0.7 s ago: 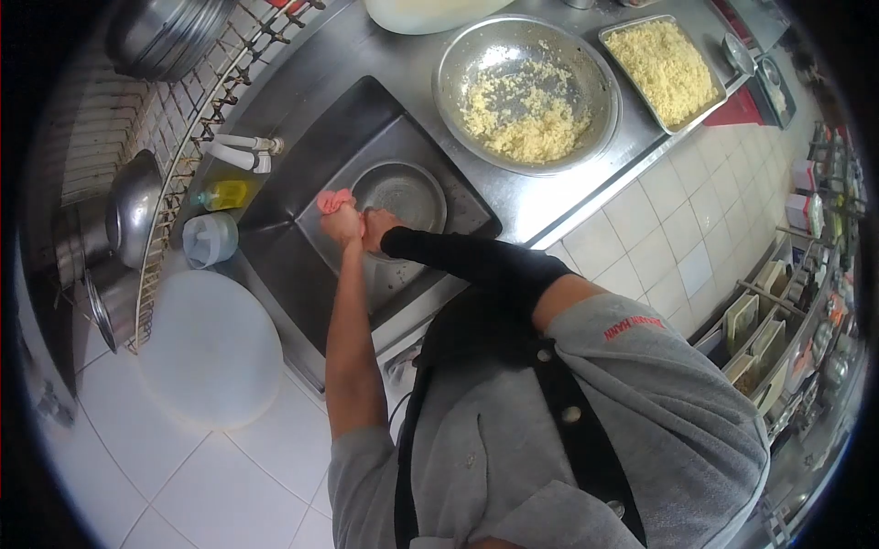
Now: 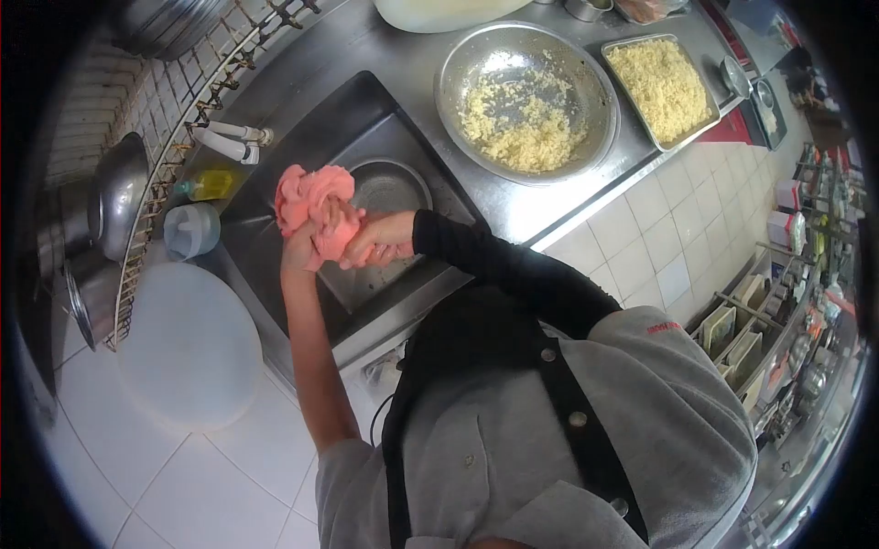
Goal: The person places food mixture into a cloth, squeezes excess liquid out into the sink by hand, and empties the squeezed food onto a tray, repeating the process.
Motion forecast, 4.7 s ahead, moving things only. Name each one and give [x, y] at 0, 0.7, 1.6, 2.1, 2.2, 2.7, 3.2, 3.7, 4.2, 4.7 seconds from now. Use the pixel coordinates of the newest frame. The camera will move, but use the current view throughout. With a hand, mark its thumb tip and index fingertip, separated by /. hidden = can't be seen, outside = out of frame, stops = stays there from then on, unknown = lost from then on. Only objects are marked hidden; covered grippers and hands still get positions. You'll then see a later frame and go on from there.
pink cloth: [319, 207] [308, 203] [321, 195] [335, 195] [336, 196] [338, 199] [314, 211] [321, 195] [330, 196] [344, 191]
left hand: [323, 221]/[323, 219] [306, 202]/[299, 235] [335, 185]/[338, 183] [344, 190]/[354, 186] [345, 191]/[354, 188] [346, 193]/[347, 192] [315, 189]/[314, 188] [328, 196]/[323, 192] [349, 180]/[344, 185] [354, 185]/[360, 184]
right hand: [346, 263]/[351, 261] [328, 253]/[314, 271] [333, 254]/[344, 249] [346, 249]/[356, 246] [348, 250]/[358, 246] [352, 248]/[364, 244] [374, 241]/[375, 226] [334, 263]/[329, 259] [342, 255]/[350, 249] [350, 245]/[359, 244]

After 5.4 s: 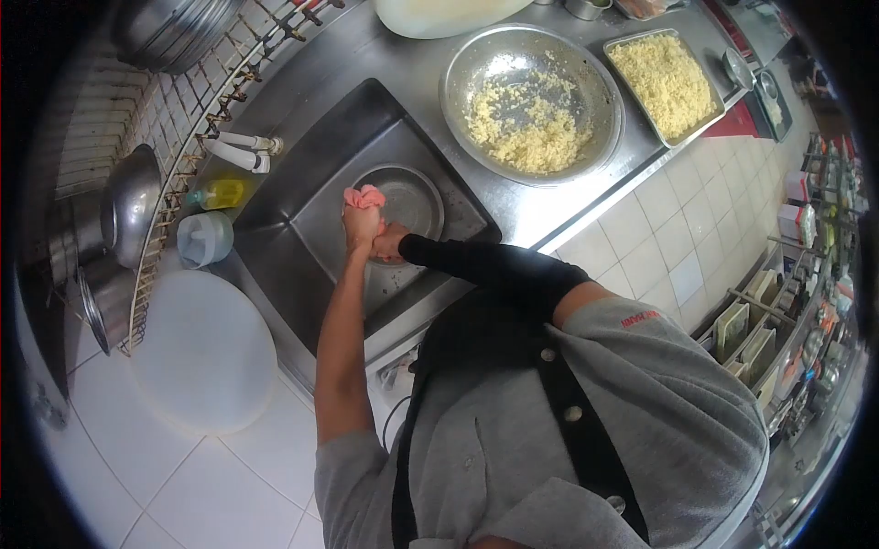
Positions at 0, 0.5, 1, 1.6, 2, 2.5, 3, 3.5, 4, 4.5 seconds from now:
pink cloth: [364, 202] [370, 205] [372, 206] [354, 210] [488, 86] [701, 35] [705, 33] [707, 44] [703, 44] [700, 50]
lump of pale yellow food mixture: hidden hidden hidden hidden hidden hidden [706, 46] [709, 56] [708, 60] [706, 76]
left hand: [373, 200]/[370, 204] [375, 203]/[374, 207] [377, 205]/[374, 209] [353, 201]/[350, 193] [492, 78]/[476, 60] [708, 37]/[693, 17] [703, 35]/[703, 29] [713, 36]/[707, 29] [698, 25]/[695, 25] [697, 46]/[688, 41]
right hand: [368, 253]/[381, 255] [372, 258]/[381, 259] [373, 259]/[383, 260] [368, 246]/[366, 207] [524, 115]/[490, 103] [715, 53]/[698, 43] [718, 35]/[708, 26] [707, 35]/[696, 27] [712, 44]/[702, 37] [709, 43]/[696, 35]

